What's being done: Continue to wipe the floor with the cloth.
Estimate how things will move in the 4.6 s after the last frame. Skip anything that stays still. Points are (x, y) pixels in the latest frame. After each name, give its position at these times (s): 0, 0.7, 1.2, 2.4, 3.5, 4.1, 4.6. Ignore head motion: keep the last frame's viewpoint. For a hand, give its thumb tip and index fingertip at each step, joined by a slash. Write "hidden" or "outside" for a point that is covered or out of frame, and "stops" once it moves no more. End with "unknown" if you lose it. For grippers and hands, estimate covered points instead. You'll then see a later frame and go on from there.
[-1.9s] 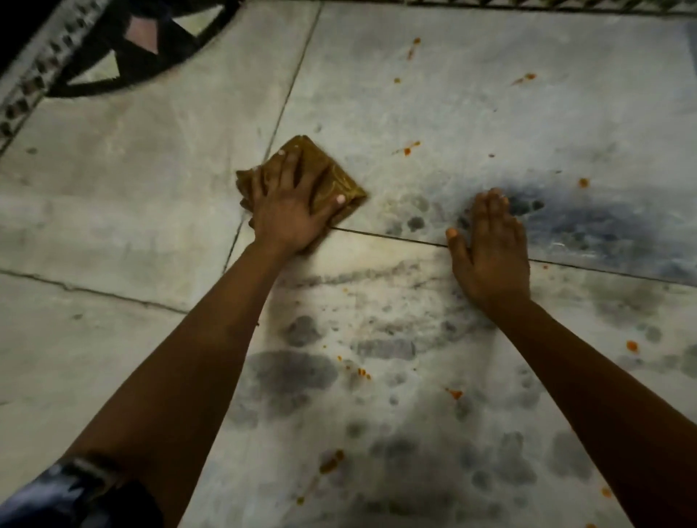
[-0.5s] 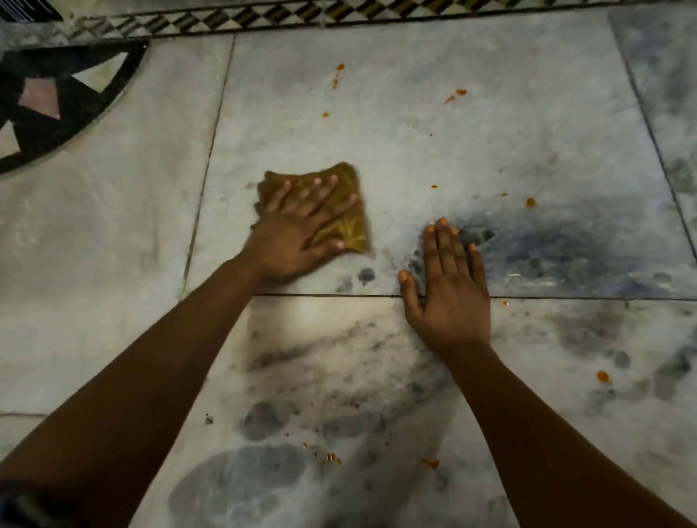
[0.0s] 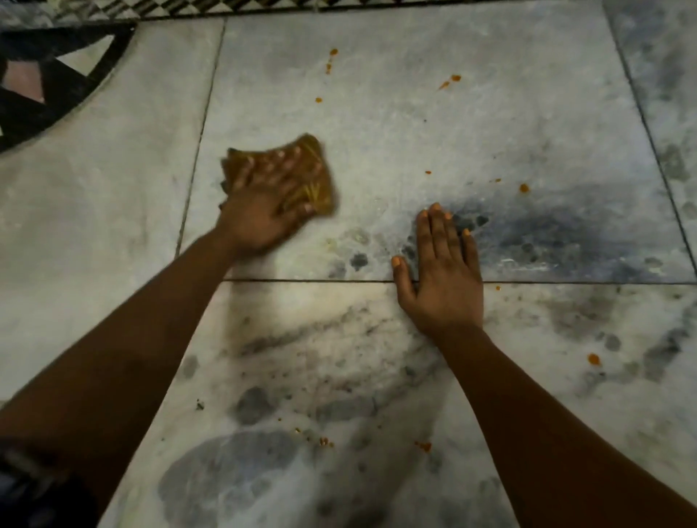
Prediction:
mustard-brown patterned cloth: (279, 181) (285, 123) (303, 104) (314, 56) (321, 88) (376, 172) (420, 99)
left hand: (313, 204)/(312, 159) (321, 113)/(310, 77) (336, 102)/(328, 73) (349, 60)/(333, 26) (363, 98)/(350, 59) (418, 179)/(419, 140) (467, 111)/(464, 72)
right hand: (398, 256)/(425, 211) (393, 186)/(428, 142) (392, 185)/(426, 146) (394, 185)/(428, 148) (393, 185)/(425, 143) (496, 195)/(527, 158) (544, 202)/(578, 171)

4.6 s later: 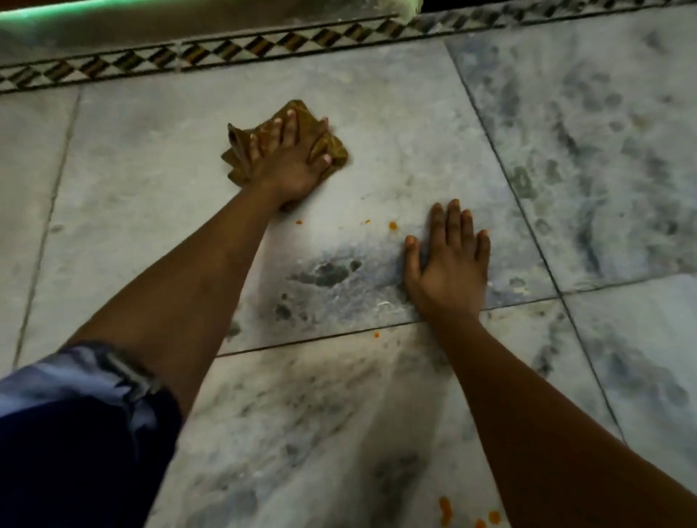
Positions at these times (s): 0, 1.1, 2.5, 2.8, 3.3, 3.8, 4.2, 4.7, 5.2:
mustard-brown patterned cloth: (284, 149) (327, 139) (306, 212) (262, 274) (347, 279) (378, 261) (371, 231) (386, 231) (410, 202)
left hand: (331, 155)/(323, 118) (366, 146)/(355, 111) (351, 226)/(347, 184) (303, 298)/(301, 242) (387, 318)/(391, 261) (421, 291)/(423, 239) (413, 255)/(411, 212) (429, 259)/(431, 213) (452, 229)/(452, 183)
right hand: (411, 237)/(441, 201) (412, 234)/(446, 204) (410, 239)/(441, 203) (452, 287)/(476, 241) (457, 290)/(478, 241) stops

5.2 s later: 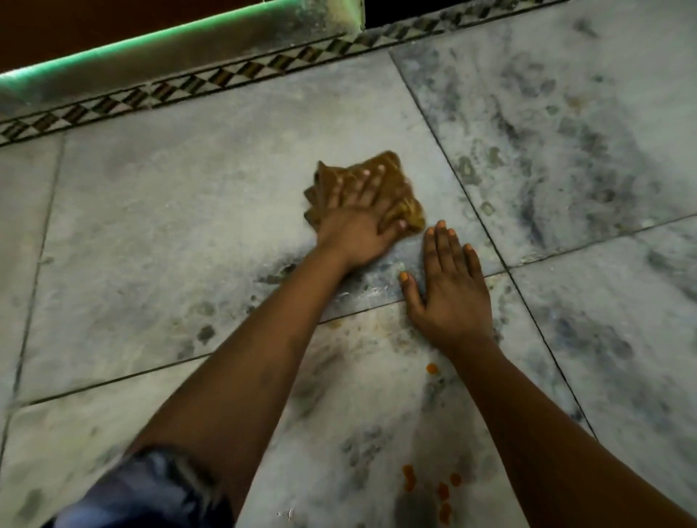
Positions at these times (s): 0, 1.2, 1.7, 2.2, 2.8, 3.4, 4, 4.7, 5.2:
mustard-brown patterned cloth: (363, 200) (210, 344) outside (94, 499) (104, 462) (129, 451) (147, 467) outside (267, 460)
left hand: (403, 220)/(400, 178) (193, 304)/(215, 279) outside (149, 485)/(116, 435) (161, 457)/(138, 405) (186, 458)/(162, 401) (210, 478)/(195, 417) outside/(244, 489) (323, 488)/(318, 426)
right hand: (405, 271)/(431, 228) (364, 365)/(384, 308) outside/(324, 448) outside/(330, 460) outside/(335, 461) outside/(328, 458) outside/(328, 460) outside/(325, 463) outside/(508, 493)

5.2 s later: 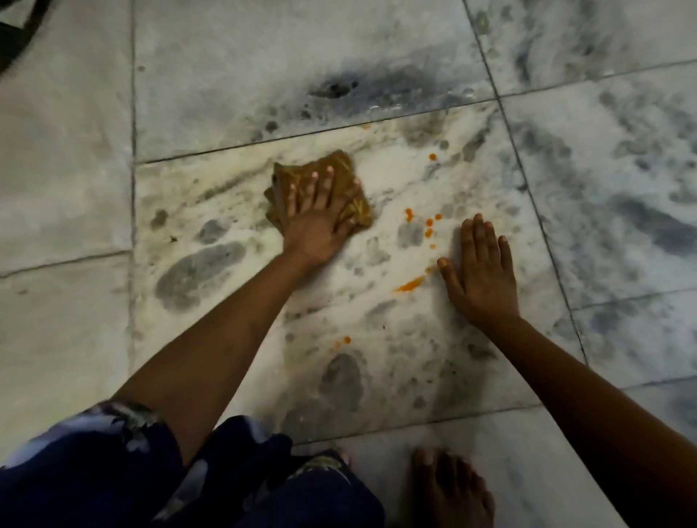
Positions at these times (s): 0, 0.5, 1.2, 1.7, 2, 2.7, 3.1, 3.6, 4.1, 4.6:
mustard-brown patterned cloth: (318, 197) (296, 176) (321, 217) (343, 132) (353, 178) (388, 130) (403, 155) (378, 192) (379, 193) (404, 218)
left hand: (353, 217)/(352, 182) (332, 194)/(326, 159) (357, 247)/(351, 209) (373, 156)/(378, 122) (370, 206)/(376, 171) (417, 150)/(420, 120) (424, 183)/(434, 150) (405, 220)/(409, 185) (409, 222)/(407, 182) (430, 253)/(436, 214)
right hand: (441, 258)/(469, 220) (450, 258)/(476, 222) (450, 258)/(477, 222) (450, 259)/(476, 223) (450, 258)/(475, 223) (450, 259)/(474, 225) (451, 259)/(474, 225) (502, 270)/(509, 233) (497, 272)/(511, 233) (477, 283)/(499, 248)

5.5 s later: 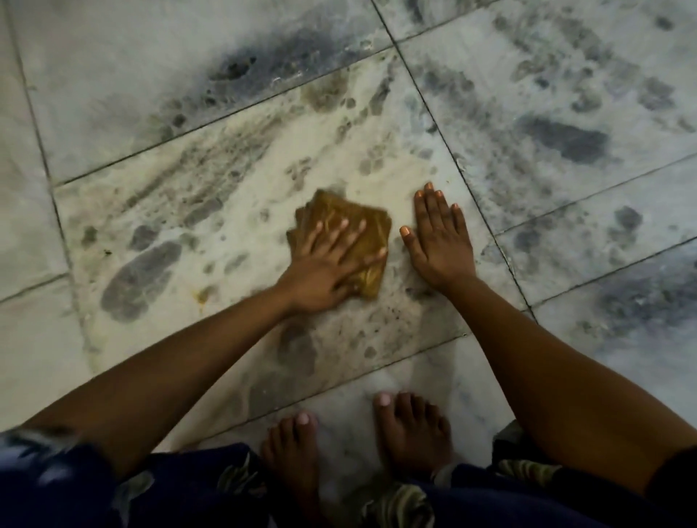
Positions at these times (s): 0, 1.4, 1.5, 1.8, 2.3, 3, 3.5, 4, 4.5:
mustard-brown patterned cloth: (341, 243) (300, 200) (308, 226) (287, 310) (291, 350) (214, 325) (235, 360) (210, 320) (121, 304)
left hand: (367, 286)/(381, 246) (334, 224)/(337, 189) (339, 257)/(342, 219) (301, 349)/(317, 312) (310, 391)/(328, 352) (246, 351)/(246, 310) (265, 389)/(268, 347) (246, 343)/(240, 305) (171, 310)/(154, 279)
right hand: (406, 227)/(420, 190) (381, 256)/(398, 214) (376, 257)/(393, 214) (362, 258)/(374, 216) (357, 261)/(370, 217) (325, 279)/(325, 235) (325, 279)/(325, 235) (308, 289)/(309, 243) (291, 292)/(290, 248)

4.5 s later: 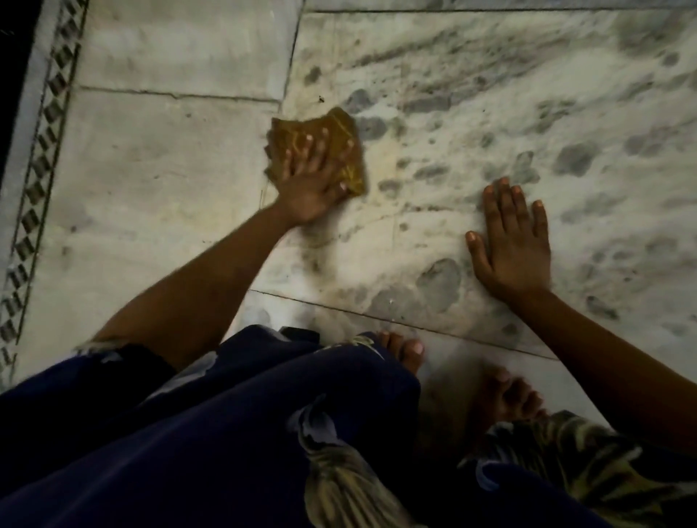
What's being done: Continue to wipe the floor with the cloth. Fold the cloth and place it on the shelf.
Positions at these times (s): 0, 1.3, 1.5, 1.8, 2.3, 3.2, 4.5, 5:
mustard-brown patterned cloth: (316, 155) (396, 228) (364, 156) (383, 60) (439, 235) (462, 193) (453, 162) (460, 113)
left hand: (354, 184)/(346, 148) (407, 274)/(430, 241) (392, 191)/(397, 155) (416, 87)/(418, 45) (444, 283)/(479, 244) (473, 238)/(506, 198) (435, 111)/(466, 132) (444, 64)/(476, 81)
right hand: (470, 231)/(492, 188) (538, 236)/(567, 206) (537, 241)/(568, 206) (540, 238)/(570, 203) (558, 242)/(585, 206) (583, 241)/(612, 211) (580, 197)/(613, 154) (584, 140)/(611, 103)

